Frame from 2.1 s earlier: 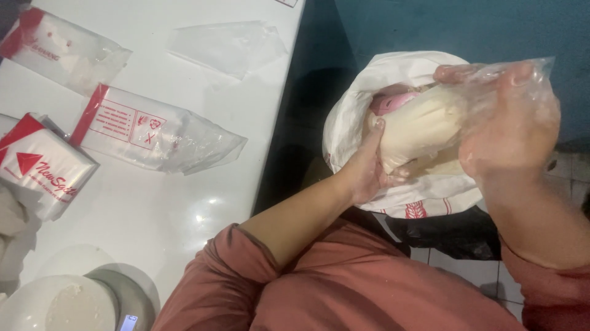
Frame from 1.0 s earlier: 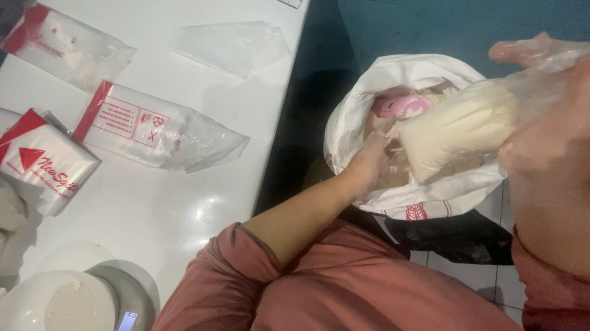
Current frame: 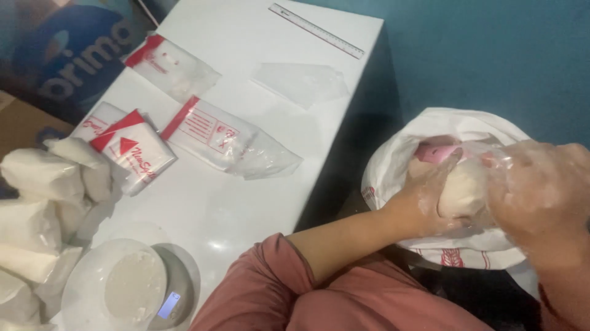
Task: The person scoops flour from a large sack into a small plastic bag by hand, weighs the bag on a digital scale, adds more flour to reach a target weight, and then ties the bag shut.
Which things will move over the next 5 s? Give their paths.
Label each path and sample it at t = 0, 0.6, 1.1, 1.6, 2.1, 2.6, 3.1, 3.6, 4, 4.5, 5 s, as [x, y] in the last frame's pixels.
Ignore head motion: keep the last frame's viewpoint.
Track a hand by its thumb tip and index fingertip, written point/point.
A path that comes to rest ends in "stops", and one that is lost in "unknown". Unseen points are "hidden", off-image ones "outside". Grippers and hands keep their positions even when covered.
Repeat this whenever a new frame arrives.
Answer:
small clear plastic bag of flour: [466, 187] [369, 173] [82, 307] outside outside [3, 323] outside outside outside outside outside
left hand: [472, 226]/[456, 150] [386, 225]/[325, 125] [164, 318]/[68, 240] outside [65, 319]/outside [60, 310]/outside outside outside outside outside outside
right hand: [499, 159]/[504, 164] [396, 126]/[399, 124] outside/[45, 275] outside outside outside outside outside/[3, 306] outside outside outside

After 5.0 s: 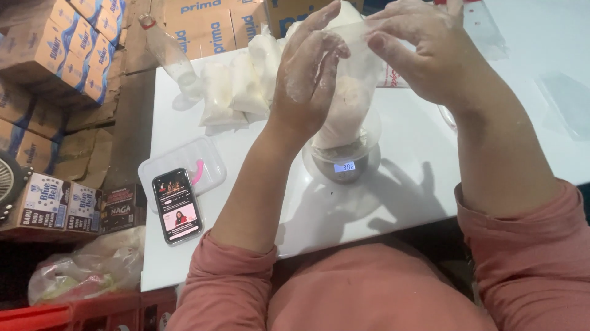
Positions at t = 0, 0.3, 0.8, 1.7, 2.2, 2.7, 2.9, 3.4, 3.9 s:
left hand: [330, 53]/[344, 57] [332, 63]/[292, 14] [343, 82]/[342, 86] [322, 60]/[323, 64] [330, 52]/[339, 49] [333, 55]/[317, 13] [340, 64]/[307, 22] [340, 77]/[289, 20] [516, 132]/[520, 65]
right hand: [371, 37]/[358, 40] [373, 43]/outside [352, 75]/[352, 87] [366, 45]/[358, 49] [359, 53]/[357, 43] [349, 63]/[351, 15] [349, 68]/[352, 16] [397, 71]/[402, 29] [492, 120]/[518, 69]

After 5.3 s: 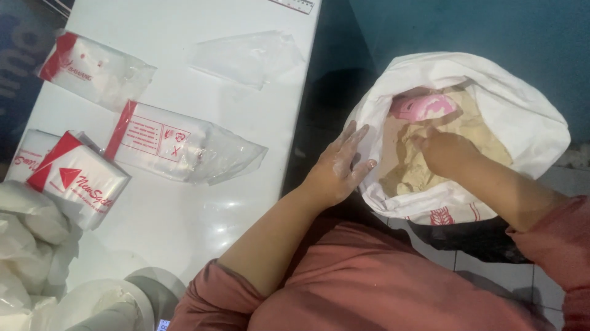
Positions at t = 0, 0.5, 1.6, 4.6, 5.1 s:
clear plastic flour scoop: [417, 165] [418, 170] [430, 145] hidden hidden
left hand: [372, 165]/[365, 128] [370, 169]/[366, 131] [361, 162]/[357, 122] outside outside
right hand: [424, 151]/[425, 145] [422, 148]/[422, 145] [426, 112]/[429, 112] unknown

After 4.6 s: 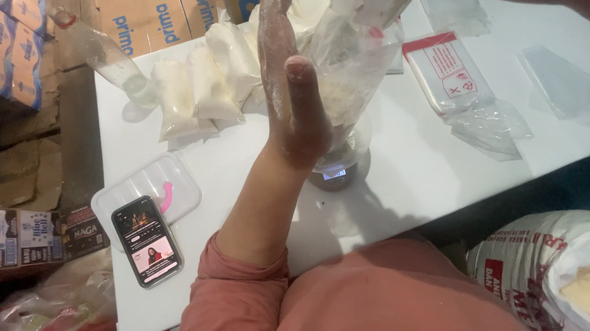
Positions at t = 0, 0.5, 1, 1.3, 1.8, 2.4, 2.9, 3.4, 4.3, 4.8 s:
small clear plastic bag of flour: [343, 92] [343, 92] [343, 92] [343, 92] [343, 92] [343, 92] [343, 92] [343, 92] [343, 92] [326, 97]
left hand: [295, 65]/outside [286, 73]/outside [470, 169]/outside outside outside outside outside outside [558, 110]/outside [289, 60]/[282, 79]

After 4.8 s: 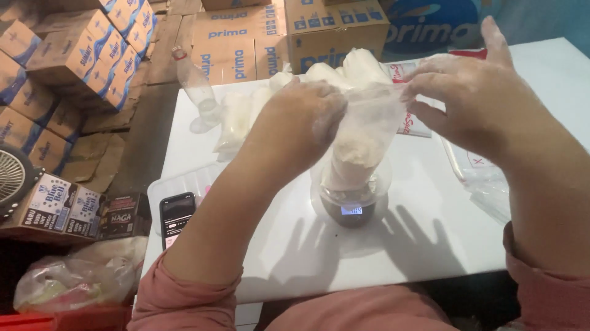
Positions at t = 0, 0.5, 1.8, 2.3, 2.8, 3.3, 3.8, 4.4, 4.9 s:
small clear plastic bag of flour: [358, 147] [420, 116] [445, 192] [436, 201] [444, 207] [438, 210] [433, 218] [435, 218] [434, 231]
left hand: [333, 115]/[325, 127] [415, 59]/[414, 68] [435, 154]/[426, 163] [449, 168]/[433, 122] [469, 213]/[473, 200] [446, 203]/[454, 207] [474, 203]/[481, 214] [471, 192]/[477, 199] [477, 225]/[463, 235]
right hand: [412, 105]/[411, 103] [537, 45]/[567, 67] [529, 192]/[550, 153] [445, 172]/[434, 171] [479, 188]/[444, 198] [452, 183]/[435, 181] [523, 179]/[493, 201] [496, 203]/[524, 173] [483, 227]/[479, 233]

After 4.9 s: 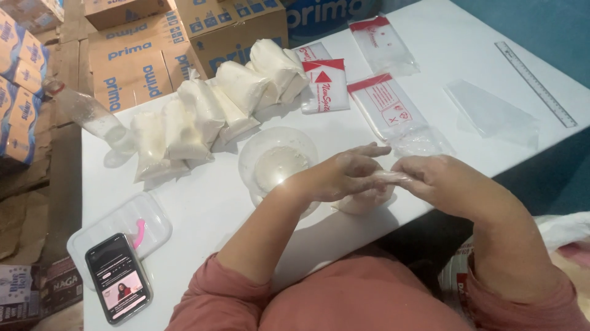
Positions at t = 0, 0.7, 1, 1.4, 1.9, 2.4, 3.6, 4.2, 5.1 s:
left hand: [383, 181]/[378, 193] [379, 156]/[386, 169] [379, 159]/[384, 168] [381, 188]/[377, 185] [370, 176]/[372, 166] [369, 173]/[367, 165] [394, 183]/[400, 189] [374, 156]/[383, 169] [375, 180]/[380, 173]
right hand: [393, 180]/[395, 186] [390, 175]/[394, 180] [388, 192]/[392, 200] [378, 168]/[382, 191] [377, 165]/[376, 159] [372, 168]/[376, 163] [390, 175]/[392, 182] [385, 174]/[388, 181] [370, 173]/[381, 178]

